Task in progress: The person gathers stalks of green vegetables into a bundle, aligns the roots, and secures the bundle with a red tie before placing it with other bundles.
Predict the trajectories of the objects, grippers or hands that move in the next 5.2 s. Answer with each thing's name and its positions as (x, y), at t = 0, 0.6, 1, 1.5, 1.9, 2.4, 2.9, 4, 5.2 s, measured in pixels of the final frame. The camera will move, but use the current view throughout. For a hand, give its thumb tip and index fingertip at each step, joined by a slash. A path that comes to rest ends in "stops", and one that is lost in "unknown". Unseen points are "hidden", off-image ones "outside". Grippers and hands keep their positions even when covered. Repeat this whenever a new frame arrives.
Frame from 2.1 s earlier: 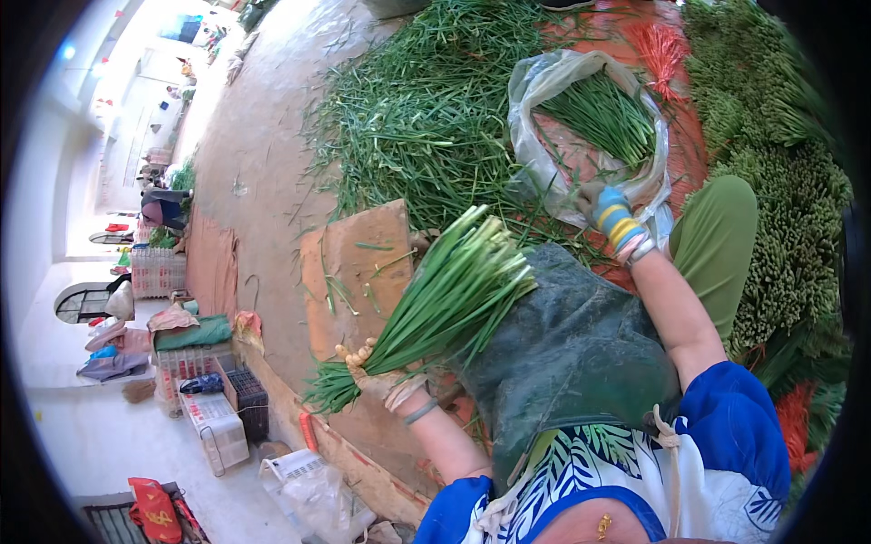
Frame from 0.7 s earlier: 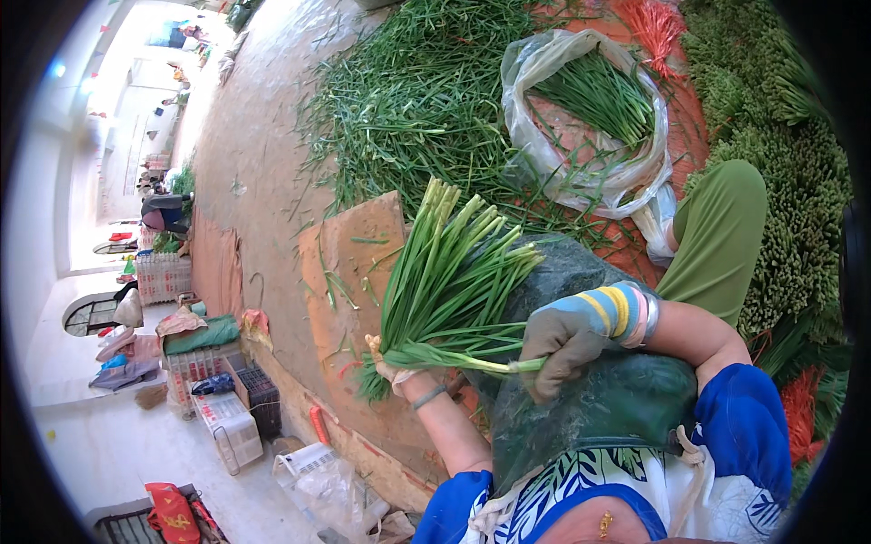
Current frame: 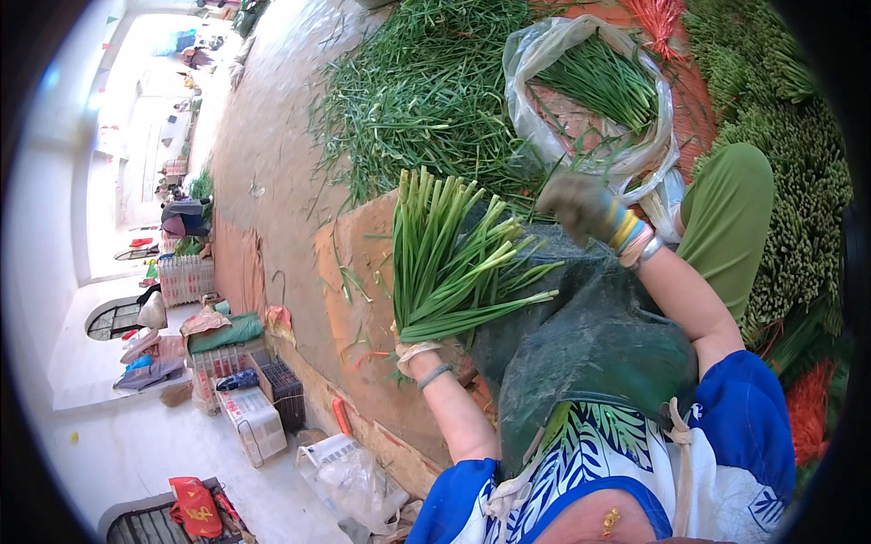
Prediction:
right hand: (548, 201)/(540, 203) (492, 280)/(492, 288) (486, 265)/(501, 280) (534, 245)/(545, 273) (582, 197)/(582, 184) (551, 186)/(543, 187) (500, 251)/(518, 227) (609, 165)/(615, 149) (524, 350)/(526, 350)

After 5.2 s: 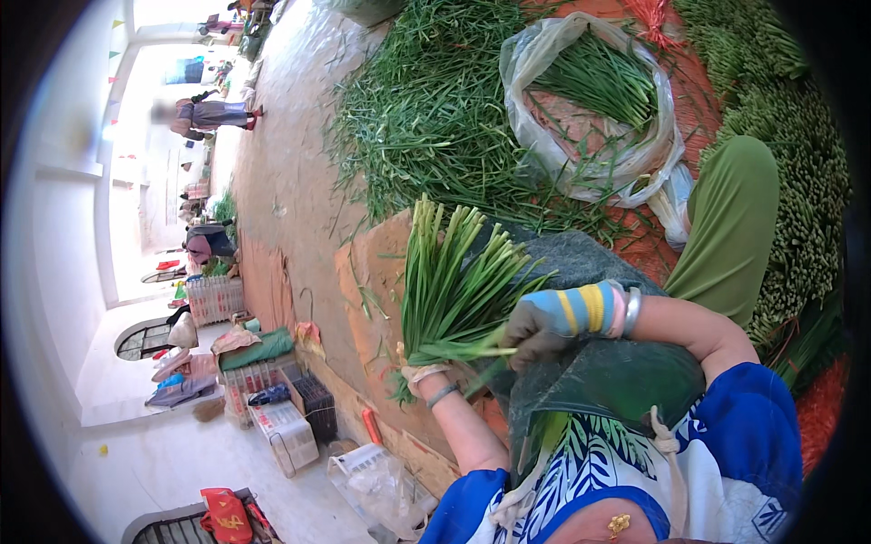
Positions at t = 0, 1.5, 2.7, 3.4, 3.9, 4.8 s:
bunch of green chives: hidden (366, 325) (351, 346) (360, 304) (334, 272) (363, 40)
right hand: (517, 366)/(521, 365) (560, 209)/(547, 166) (545, 234)/(539, 227) (515, 250)/(512, 248) (533, 294)/(549, 280) (425, 190)/(412, 125)

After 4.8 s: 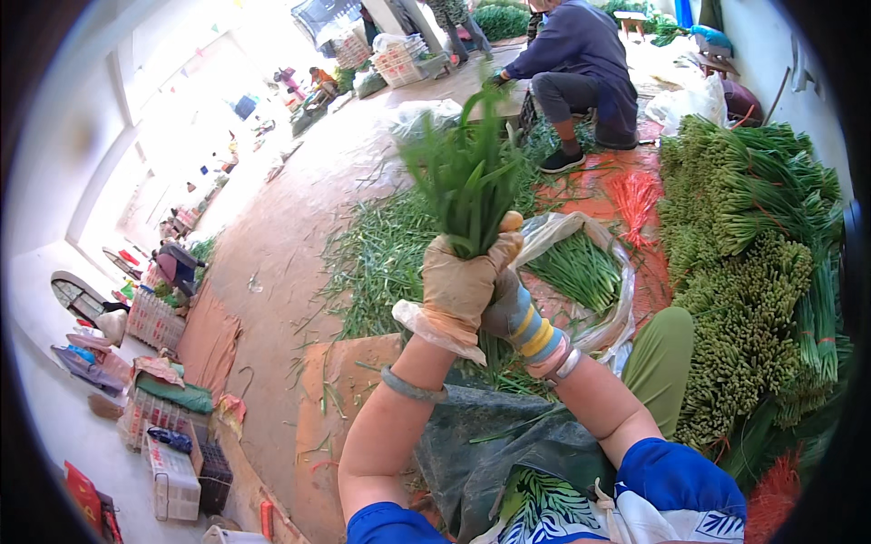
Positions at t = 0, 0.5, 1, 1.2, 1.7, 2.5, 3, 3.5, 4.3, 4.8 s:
bunch of green chives: (470, 204) (454, 326) (374, 400) (381, 412) (375, 407) stops
left hand: (519, 243)/(508, 212) (358, 388)/(381, 342) (381, 458)/(408, 425) (391, 445)/(417, 422) (399, 444)/(418, 421) (404, 446)/(418, 424) (428, 439)/(437, 426) (420, 443)/(430, 421) (434, 432)/(439, 427) (434, 429)/(445, 421)
right hand: (454, 310)/(460, 266) (443, 266)/(412, 252) (354, 374)/(355, 373) (377, 395)/(382, 370) (401, 419)/(415, 406) (422, 425)/(422, 411) (424, 423)/(420, 413) (429, 425)/(431, 412) (395, 408)/(379, 388) (386, 416)/(374, 412)

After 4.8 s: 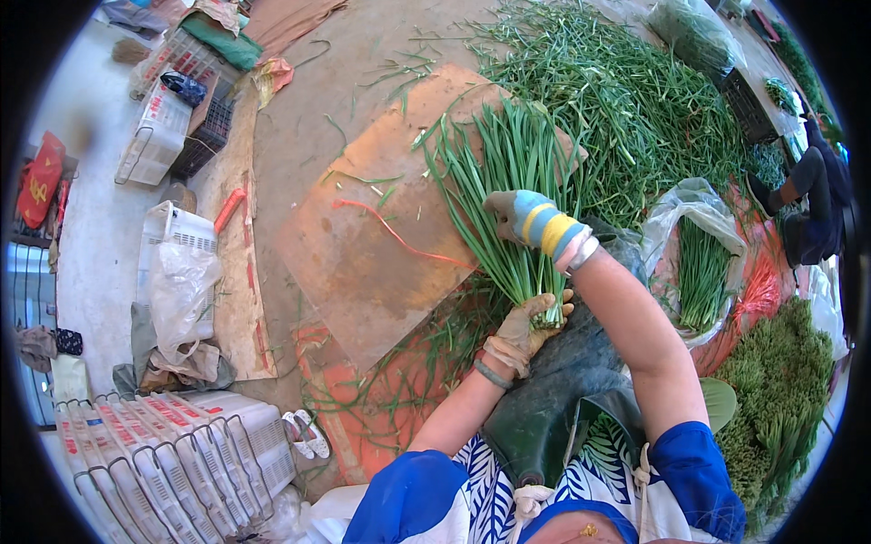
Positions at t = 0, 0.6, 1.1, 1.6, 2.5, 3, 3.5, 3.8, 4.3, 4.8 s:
bunch of green chives: (509, 204) (514, 211) (517, 214) (517, 209) (513, 207) (517, 206) (513, 198) (530, 199) (683, 246) (704, 250)
left hand: (547, 295)/(559, 294) (507, 280)/(545, 277) (520, 277)/(556, 282) (532, 282)/(554, 278) (528, 279)/(543, 281) (528, 276)/(551, 274) (535, 286)/(547, 279) (559, 284)/(557, 284) (601, 270)/(606, 215) (624, 341)/(656, 258)
right hand: (504, 226)/(491, 206) (558, 291)/(550, 267) (532, 348)/(543, 291) (585, 292)/(596, 251) (536, 305)/(549, 299) (564, 296)/(592, 232) (533, 315)/(544, 256) (582, 313)/(612, 257) (648, 299)/(623, 249) (684, 290)/(654, 258)

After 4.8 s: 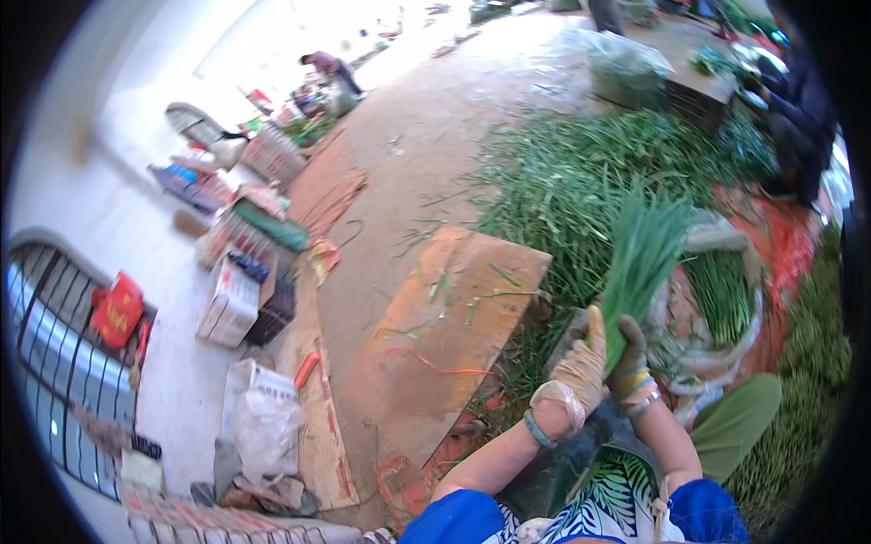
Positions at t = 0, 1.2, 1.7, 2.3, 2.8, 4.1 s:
bunch of green chives: (633, 279) (379, 366) (423, 362) (431, 346) stops
bunch of green chives: (714, 295) (714, 295) (714, 295) (714, 295) (714, 295) (694, 281)
left hand: (603, 382)/(588, 309) (389, 369)/(385, 350) (438, 378)/(407, 344) (616, 268)/(608, 242) (712, 321)/(710, 332) (694, 304)/(695, 307)
right hand: (625, 319)/(596, 310) (576, 310)/(556, 317) (710, 317)/(695, 311) (767, 315)/(770, 306) (715, 345)/(742, 319) (722, 325)/(721, 331)

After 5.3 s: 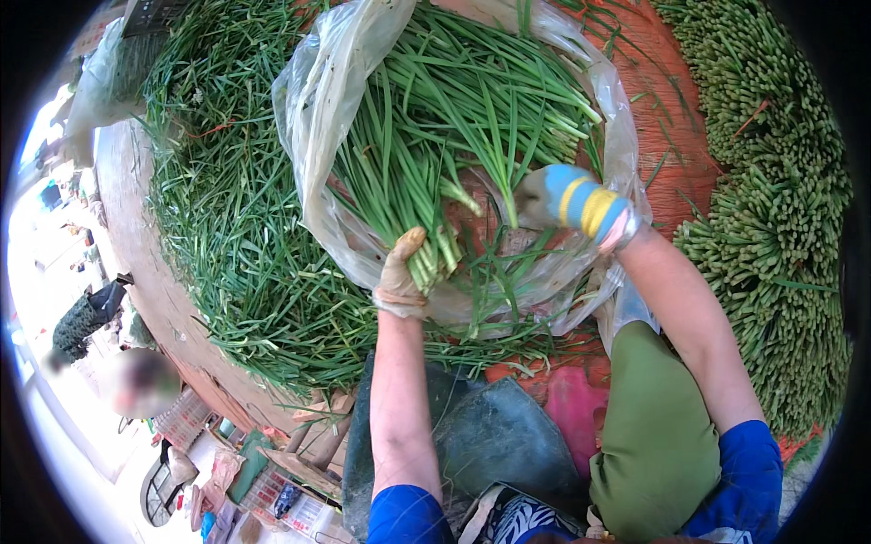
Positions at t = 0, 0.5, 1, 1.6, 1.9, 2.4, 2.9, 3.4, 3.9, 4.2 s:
bunch of green chives: (395, 197) (398, 224) (425, 229) (419, 257) (358, 395) outside outside (267, 535) outside outside
left hand: (416, 235)/(439, 219) (394, 272)/(432, 249) (465, 295)/(487, 262) (491, 345)/(508, 316) (489, 473)/(482, 427) outside outside outside/(280, 539) outside outside
right hand: (530, 207)/(531, 200) (450, 219)/(465, 233) (506, 303)/(492, 258) (465, 285)/(444, 251) (413, 436)/(382, 370) outside outside outside/(285, 540) outside/(270, 539) (338, 537)/(266, 540)

